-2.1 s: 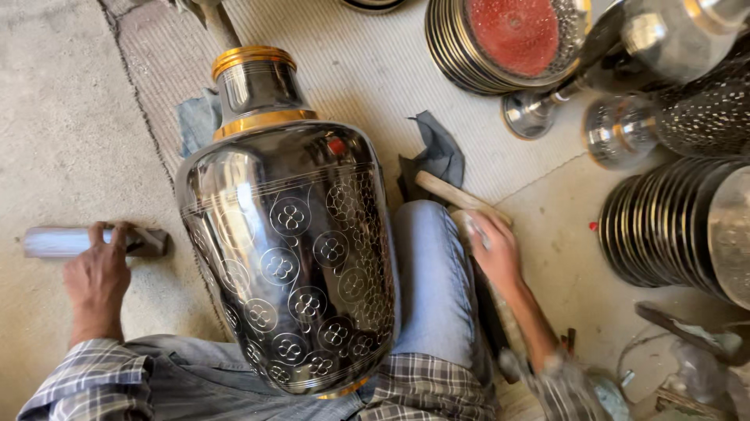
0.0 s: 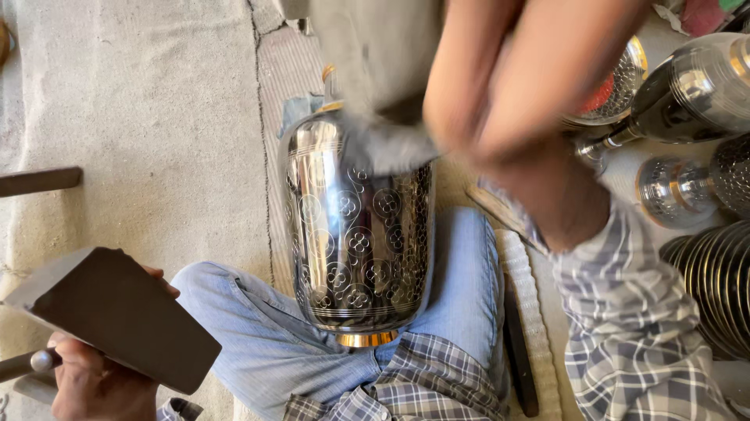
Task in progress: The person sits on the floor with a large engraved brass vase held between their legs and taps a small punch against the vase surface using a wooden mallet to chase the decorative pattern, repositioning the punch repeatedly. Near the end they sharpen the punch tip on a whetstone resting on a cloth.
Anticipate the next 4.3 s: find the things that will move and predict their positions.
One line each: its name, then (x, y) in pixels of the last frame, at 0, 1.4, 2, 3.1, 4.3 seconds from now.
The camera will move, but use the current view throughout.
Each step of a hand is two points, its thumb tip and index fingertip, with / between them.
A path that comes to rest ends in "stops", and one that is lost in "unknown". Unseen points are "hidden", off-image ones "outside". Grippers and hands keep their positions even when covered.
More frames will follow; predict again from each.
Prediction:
grey whetstone: (117, 318) (378, 226) (392, 236) (358, 186) (343, 212)
dark grey cloth: (381, 76) (385, 195) stops
red-handled metal punch: hidden hidden (476, 271) (440, 266) (443, 296)
second red-handled tool: hidden hidden (317, 177) (344, 130) (365, 194)
left hand: (56, 340)/(118, 276) (359, 256)/(368, 205) (376, 267)/(388, 187) (351, 219)/(309, 107) (260, 179)/(339, 173)
right hand: outside/(493, 18) (386, 294)/(417, 228) (489, 292)/(478, 272) (441, 271)/(435, 255) (429, 294)/(424, 276)

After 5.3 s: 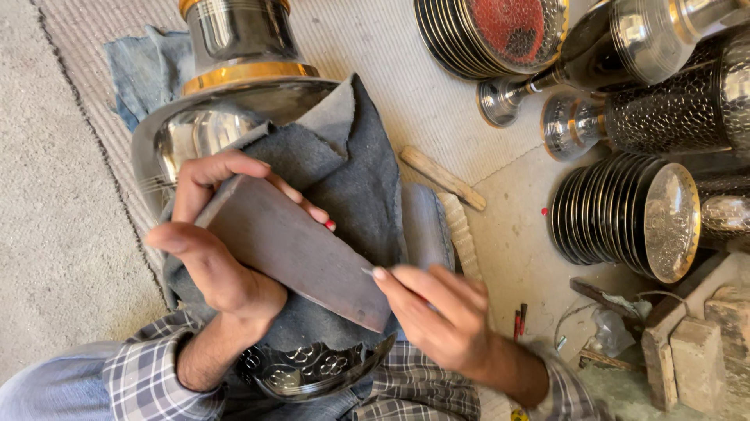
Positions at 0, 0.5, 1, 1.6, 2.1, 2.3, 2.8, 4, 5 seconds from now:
red-handled metal punch: (393, 282) (379, 276) (403, 313) (348, 247) (373, 275) (379, 284) (339, 241) (353, 242) (384, 282)
left hand: (154, 239)/(258, 174) (164, 233)/(255, 175) (169, 228)/(264, 180) (164, 218)/(255, 171) (169, 215)/(260, 171) (181, 219)/(271, 175) (164, 210)/(256, 168) (177, 205)/(264, 165) (180, 203)/(267, 162)
right hand: (397, 289)/(391, 278) (391, 293)/(386, 280) (395, 306)/(390, 292) (375, 275)/(367, 267) (385, 283)/(379, 271) (392, 293)/(384, 280) (375, 272)/(366, 258) (383, 265)/(372, 251) (396, 288)/(380, 272)

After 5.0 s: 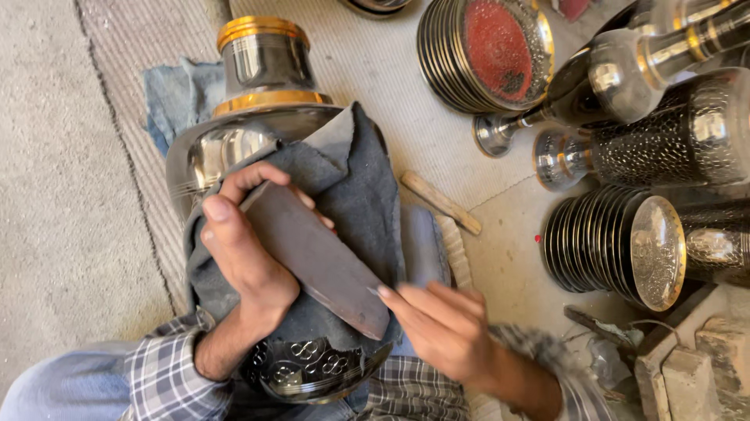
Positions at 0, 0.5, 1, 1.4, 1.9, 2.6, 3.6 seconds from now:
red-handled metal punch: (383, 294) (398, 315) (379, 295) (382, 298) (348, 256) (423, 334) (413, 338)
left hand: (209, 208)/(282, 178) (214, 208)/(287, 185) (216, 209)/(287, 182) (219, 208)/(290, 185) (205, 206)/(279, 182) (202, 223)/(277, 195) (201, 224)/(276, 199)
right hand: (394, 300)/(380, 283) (398, 312)/(386, 296) (389, 299)/(375, 282) (389, 302)/(373, 284) (380, 280)/(364, 263) (406, 332)/(395, 318) (407, 339)/(400, 329)

